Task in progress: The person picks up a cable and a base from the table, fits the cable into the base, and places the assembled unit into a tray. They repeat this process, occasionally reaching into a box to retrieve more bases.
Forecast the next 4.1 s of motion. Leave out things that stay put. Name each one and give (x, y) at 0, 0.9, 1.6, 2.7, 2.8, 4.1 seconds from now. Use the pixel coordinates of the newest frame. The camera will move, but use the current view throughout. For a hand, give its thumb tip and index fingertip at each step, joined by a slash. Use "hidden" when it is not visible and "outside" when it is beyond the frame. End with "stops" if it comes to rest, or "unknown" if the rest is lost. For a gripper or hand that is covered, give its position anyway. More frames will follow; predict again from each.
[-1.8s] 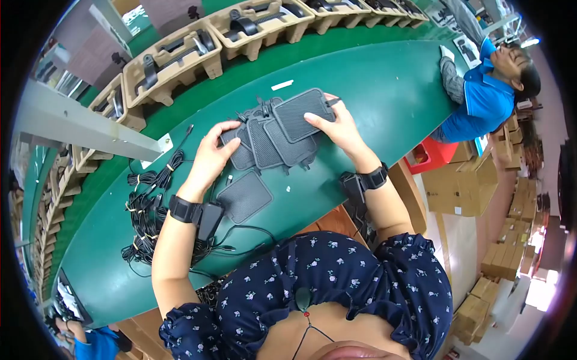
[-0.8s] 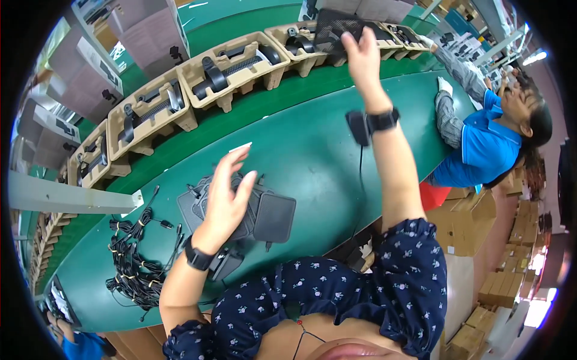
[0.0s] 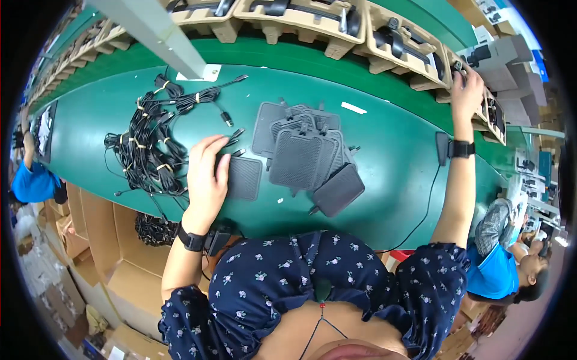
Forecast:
bundled black cable: (197, 97) (197, 93) (246, 126) (470, 79) (473, 82) hidden
left hand: (227, 155)/(227, 139) (175, 130)/(139, 104) (254, 109)/(283, 106) (199, 120)/(197, 121) (200, 120)/(199, 121) (214, 103)/(213, 110)
right hand: (460, 73)/(467, 66) (218, 93)/(211, 79) (254, 136)/(242, 96) (470, 75)/(471, 76) (470, 77)/(472, 79) (375, 142)/(366, 118)

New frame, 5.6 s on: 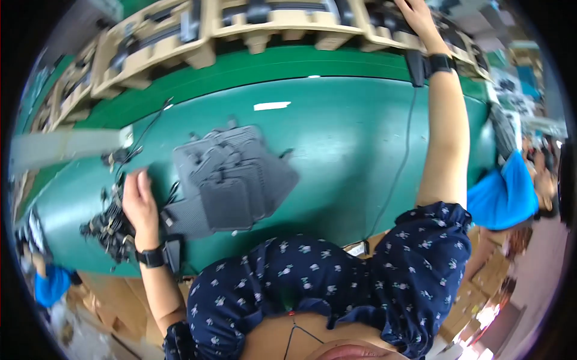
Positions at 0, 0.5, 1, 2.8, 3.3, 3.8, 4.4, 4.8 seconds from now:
black mesh pad: (226, 204) (226, 204) (226, 204) (226, 204) (226, 204) (226, 204) (226, 204) (240, 193)
bundled black cable: hidden (148, 187) (125, 176) (417, 20) (420, 26) hidden hidden hidden
bundled black cable: (117, 157) (117, 157) (117, 157) (124, 154) (124, 154) (123, 154) (122, 152) (127, 146)
left hand: (142, 175)/(145, 173) (141, 193)/(134, 181) (144, 199)/(132, 184) (120, 162)/(116, 149) (118, 161)/(115, 148) (118, 160)/(115, 147) (121, 156)/(115, 144) (128, 153)/(119, 140)
right hand: outside (307, 13)/outside (130, 194)/(125, 179) (420, 10)/(421, 16) (415, 12)/(422, 13) (407, 4)/(420, 8) (416, 17)/(419, 7) (280, 211)/(230, 194)

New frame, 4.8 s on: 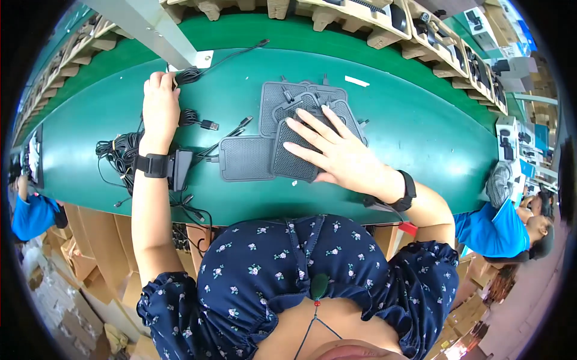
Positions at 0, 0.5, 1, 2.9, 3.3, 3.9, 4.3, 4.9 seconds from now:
black mesh pad: (297, 150) (420, 46) (454, 49) hidden hidden hidden hidden hidden
bundled black cable: (184, 77) (170, 85) (154, 89) (467, 43) (456, 40) hidden hidden hidden
left hand: (176, 89)/(172, 73) (165, 93)/(160, 81) (149, 95)/(148, 83) (169, 116)/(164, 103) (156, 125)/(152, 116) (153, 126)/(150, 117) (156, 122)/(154, 115) (162, 120)/(152, 110)
right hand: (324, 181)/(287, 148) (422, 57)/(439, 55) (464, 43)/(466, 39) (456, 46)/(461, 41) (451, 35)/(454, 34) (444, 32)/(446, 36) (449, 42)/(454, 42) (330, 170)/(338, 115)

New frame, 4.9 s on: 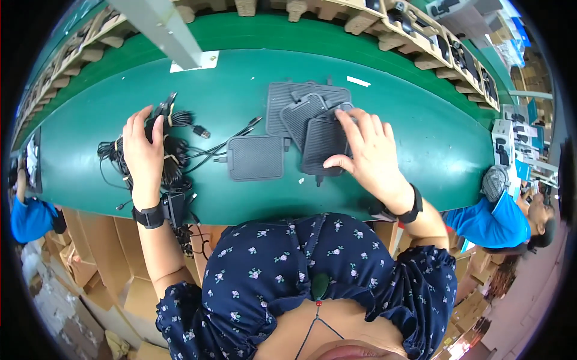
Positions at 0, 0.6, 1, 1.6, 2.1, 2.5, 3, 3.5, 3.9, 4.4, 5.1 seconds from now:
black mesh pad: (325, 147) (324, 145) (343, 138) (336, 130) (428, 67) (453, 47) (436, 37) hidden hidden hidden hidden
black mesh pad: hidden (337, 113) (333, 112) (327, 101) (331, 121) stops
bundled black cable: (164, 121) (171, 118) (168, 108) (198, 110) (195, 113) (193, 113) (241, 99) (286, 81) (267, 167) (282, 132) (432, 43)
left hand: (162, 118)/(151, 108) (169, 125)/(162, 108) (169, 113)/(163, 102) (197, 117)/(193, 107) (195, 121)/(191, 110) (191, 121)/(187, 111) (235, 112)/(229, 91) (250, 118)/(266, 99) (280, 127)/(294, 132) (270, 140)/(281, 142) (153, 132)/(149, 115)
right hand: (332, 167)/(340, 113) (337, 137)/(351, 117) (352, 124)/(352, 109) (323, 150)/(364, 101) (437, 72)/(451, 71) (465, 44)/(470, 43) (406, 37)/(420, 18) (285, 97)/(290, 69) (272, 161)/(243, 123) (309, 145)/(291, 103) (436, 36)/(439, 40)

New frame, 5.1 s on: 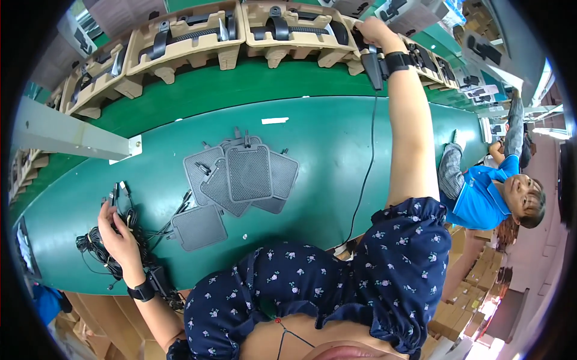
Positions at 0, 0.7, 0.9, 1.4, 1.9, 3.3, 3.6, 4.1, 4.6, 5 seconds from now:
black mesh pad: (249, 173) (249, 173) (249, 173) (259, 164) (370, 27) hidden hidden hidden hidden hidden
bundled black cable: (130, 220) (130, 220) (130, 220) (138, 210) (151, 202) (143, 199) (159, 206) (200, 191) (361, 12) hidden
left hand: (115, 214)/(108, 201) (115, 204)/(112, 194) (117, 199)/(115, 190) (143, 218)/(129, 207) (152, 207)/(143, 200) (156, 207)/(129, 191) (159, 206)/(178, 188) (163, 216)/(170, 201) (127, 235)/(128, 217) (125, 220)/(120, 208)
right hand: (362, 27)/(367, 30) (366, 28)/(366, 27) (341, 40)/(337, 28) (268, 192)/(246, 165) (390, 5)/(388, 0) (161, 205)/(123, 182) (163, 201)/(153, 179) (229, 192)/(201, 169) (363, 12)/(369, 11) (352, 15)/(353, 19)

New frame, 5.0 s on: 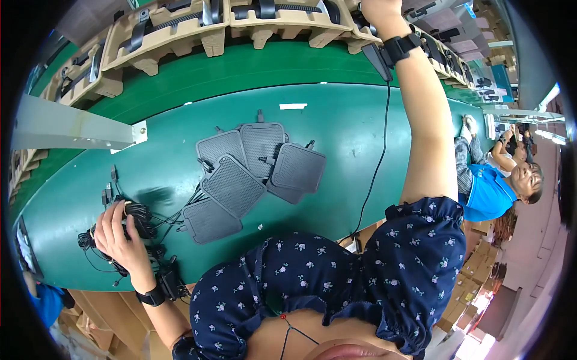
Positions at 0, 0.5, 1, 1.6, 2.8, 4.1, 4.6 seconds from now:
black mesh pad: (298, 168) (298, 168) (298, 168) (294, 159) (367, 8) hidden hidden
bundled black cable: (135, 219) (138, 200) (135, 190) (133, 186) (135, 192) (145, 195) (184, 170)
left hand: (126, 217)/(120, 205) (135, 204)/(129, 191) (135, 192)/(128, 180) (134, 186)/(127, 174) (135, 193)/(129, 180) (152, 189)/(104, 167) (177, 207)/(192, 206)
right hand: (358, 1)/(359, 4) outside (353, 2)/(355, 1) (306, 176)/(310, 136) outside (146, 177)/(142, 173) (175, 154)/(169, 160)

